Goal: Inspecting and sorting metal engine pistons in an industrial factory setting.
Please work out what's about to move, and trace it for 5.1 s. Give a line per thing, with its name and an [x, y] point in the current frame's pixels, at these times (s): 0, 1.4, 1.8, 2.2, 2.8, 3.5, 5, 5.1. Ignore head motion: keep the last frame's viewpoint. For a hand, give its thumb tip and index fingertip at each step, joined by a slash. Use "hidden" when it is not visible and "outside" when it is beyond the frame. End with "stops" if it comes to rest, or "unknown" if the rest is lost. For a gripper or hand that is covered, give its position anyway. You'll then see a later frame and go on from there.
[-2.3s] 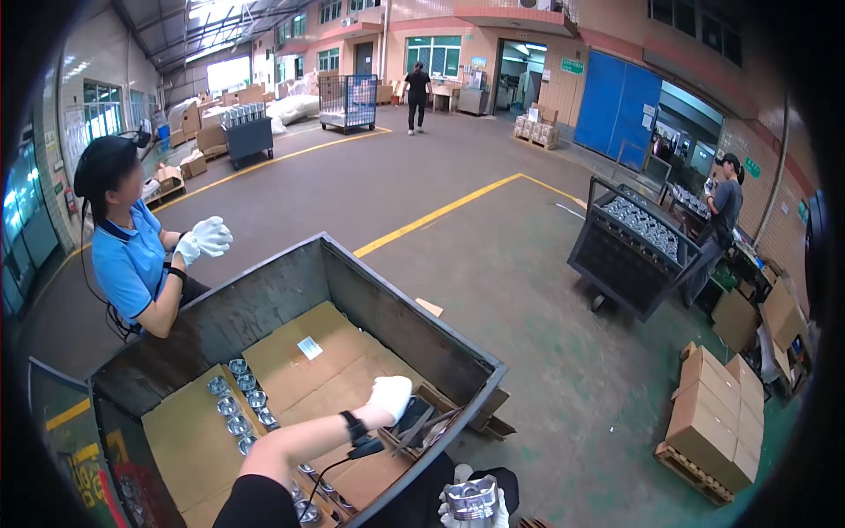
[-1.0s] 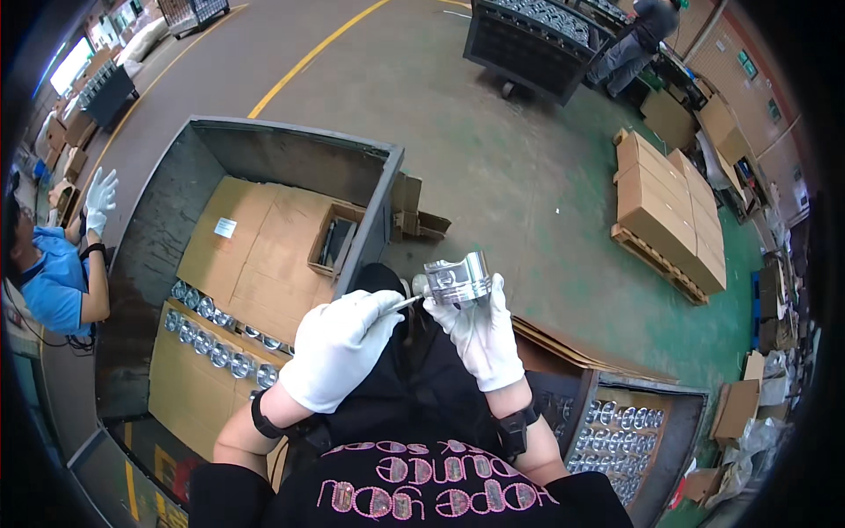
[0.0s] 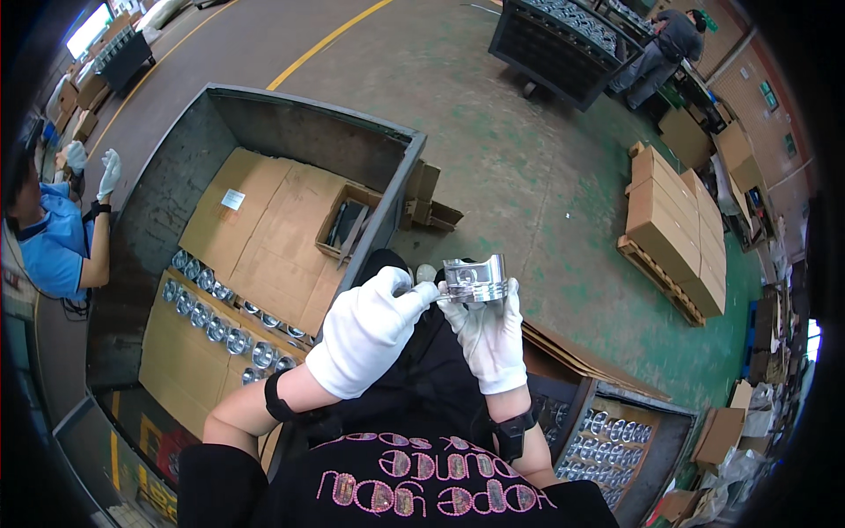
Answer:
shiny metal piston: [474, 280] [378, 293] [356, 299] [366, 298] [381, 298] [406, 283] [379, 325] [339, 331]
thin metal hand tool: [437, 296] [435, 338] hidden hidden hidden hidden hidden hidden
left hand: [417, 308]/[429, 289] [408, 331]/[393, 269] [393, 309]/[369, 274] [396, 322]/[377, 283] [398, 317]/[379, 287] [385, 313]/[380, 280] [407, 341]/[394, 294] [397, 346]/[372, 296]
right hand: [518, 279]/[472, 266] [441, 291]/[428, 271] [431, 286]/[372, 293] [448, 291]/[407, 280] [404, 318]/[432, 268] [398, 310]/[447, 267] [444, 277]/[405, 275] [418, 277]/[383, 278]

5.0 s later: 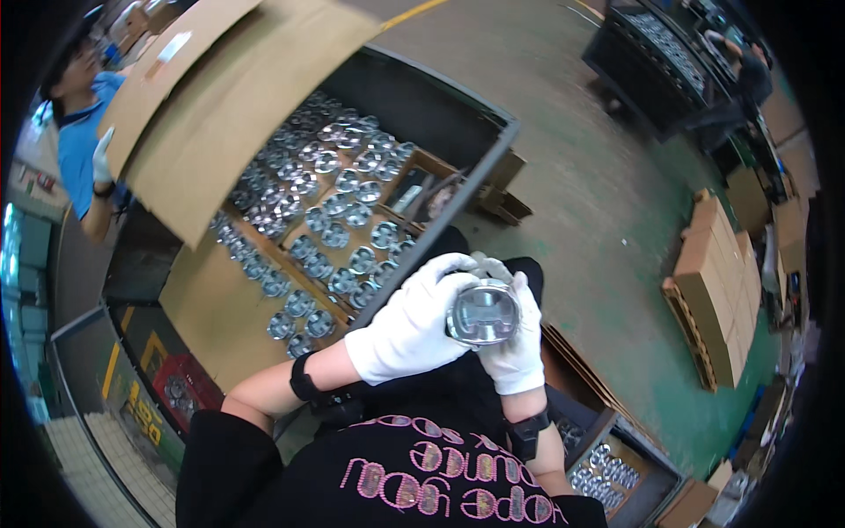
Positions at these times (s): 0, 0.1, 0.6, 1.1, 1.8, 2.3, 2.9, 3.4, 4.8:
shiny metal piston: [483, 314] [443, 311] [233, 303] [259, 312] hidden hidden hidden [245, 309] hidden
left hand: [473, 331]/[478, 280] [462, 333]/[456, 277] [250, 308]/[230, 301] [275, 313]/[262, 307] [393, 271]/[389, 261] [403, 302]/[395, 267] [393, 304]/[387, 275] [368, 283]/[371, 288] [354, 246]/[350, 243]
right hand: [525, 275]/[486, 263] [500, 268]/[463, 260] [370, 279]/[366, 266] [368, 285]/[365, 275] [414, 312]/[416, 289] [438, 310]/[441, 293] [406, 303]/[397, 278] [413, 300]/[403, 268] [404, 300]/[396, 263]

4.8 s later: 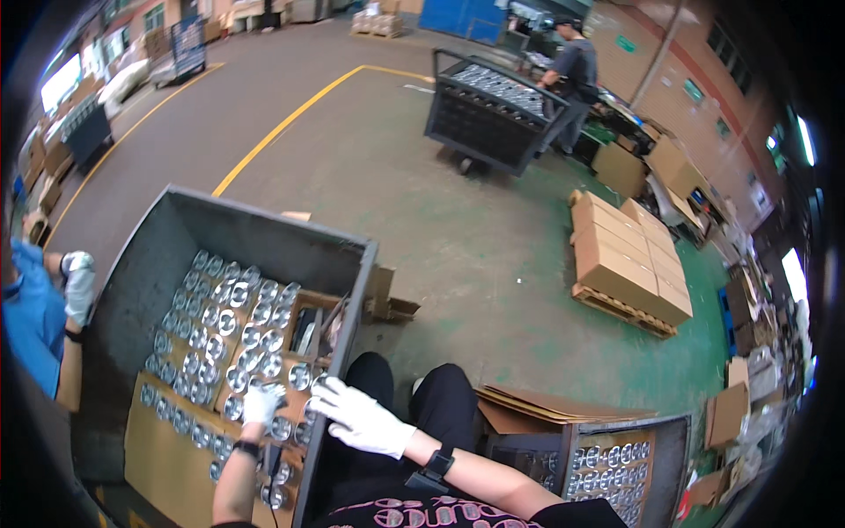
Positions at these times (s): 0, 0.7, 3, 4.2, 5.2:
shiny metal piston: [261, 388] [386, 433] [383, 437] stops
left hand: [278, 393]/[274, 391] [362, 422]/[366, 425] [359, 430]/[360, 440] stops
right hand: [336, 429]/[315, 402] [410, 438]/[391, 402] [409, 442]/[383, 404] stops

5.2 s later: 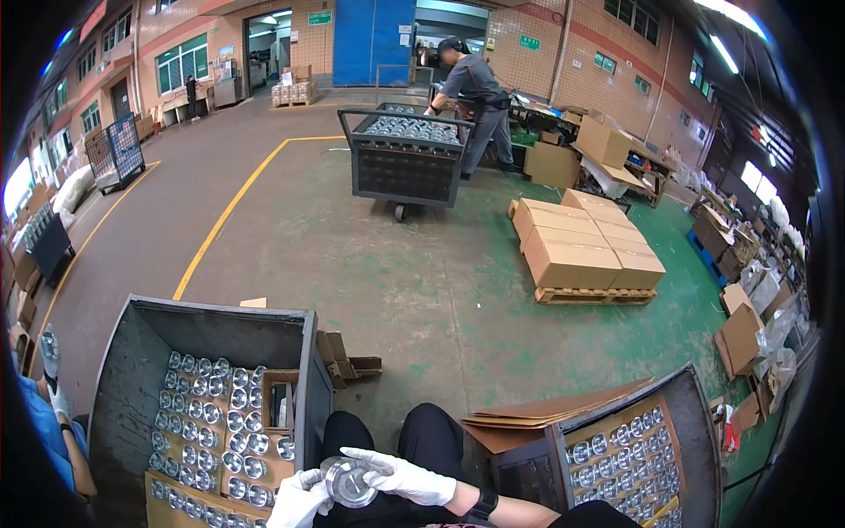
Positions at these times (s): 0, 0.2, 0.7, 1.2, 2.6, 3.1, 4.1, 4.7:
shiny metal piston: [350, 482] [350, 482] [350, 482] [351, 482] [251, 471] hidden hidden hidden
right hand: [368, 481]/[344, 454] [369, 480]/[343, 454] [368, 481]/[343, 454] [371, 481]/[345, 453] [384, 470]/[376, 447] [403, 423]/[395, 417] [519, 175]/[515, 175] [565, 153]/[565, 154]

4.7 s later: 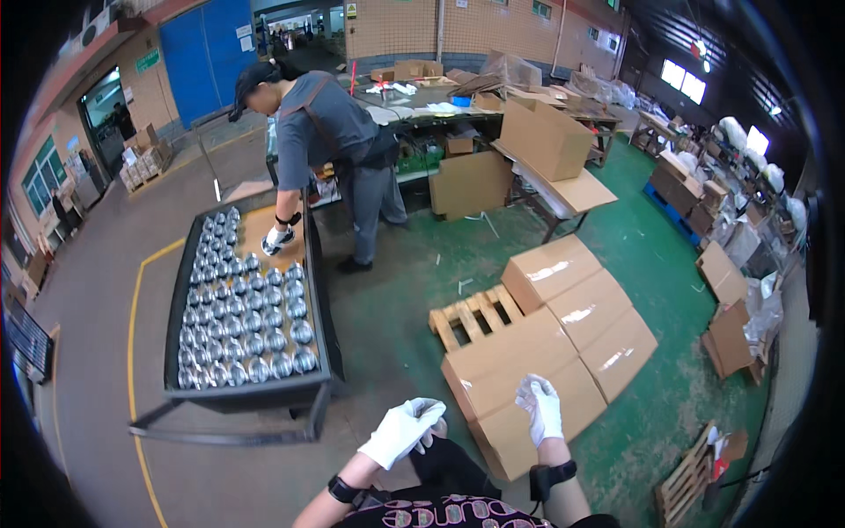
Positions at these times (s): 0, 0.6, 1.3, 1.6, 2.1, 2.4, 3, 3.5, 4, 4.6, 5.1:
tangled black cable: hidden [412, 164] [412, 164] [415, 165] [411, 150] [411, 148] [419, 138] [412, 147] stops
left hand: [445, 405]/[440, 403] [374, 194]/[373, 203] [406, 156]/[404, 156] [405, 157]/[402, 161] [396, 147]/[391, 150] [392, 137]/[389, 141] [413, 138]/[408, 133] [393, 257]/[393, 267] [400, 363]/[403, 363] [404, 387]/[405, 389] [432, 460]/[435, 460]
right hand: [533, 374]/[530, 367] [440, 183]/[441, 181] [423, 177]/[428, 178] [415, 179]/[423, 182] [416, 155]/[417, 163] [415, 159]/[418, 165] [430, 171]/[428, 174] [440, 175]/[442, 180] [413, 217]/[415, 221] [413, 245]/[415, 243] [388, 299]/[394, 299]

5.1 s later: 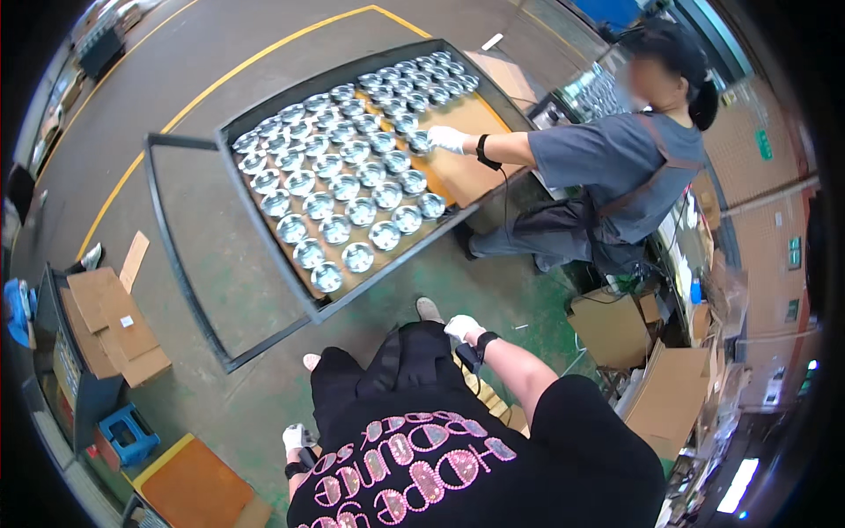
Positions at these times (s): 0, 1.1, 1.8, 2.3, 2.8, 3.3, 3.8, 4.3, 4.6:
left hand: [292, 422]/[294, 424] [226, 491]/[224, 491] [102, 435]/[102, 435] [78, 399]/[80, 397] unknown
right hand: [444, 331]/[447, 335] [131, 429]/[135, 425] [67, 397]/[69, 395] [55, 400]/[55, 394] unknown

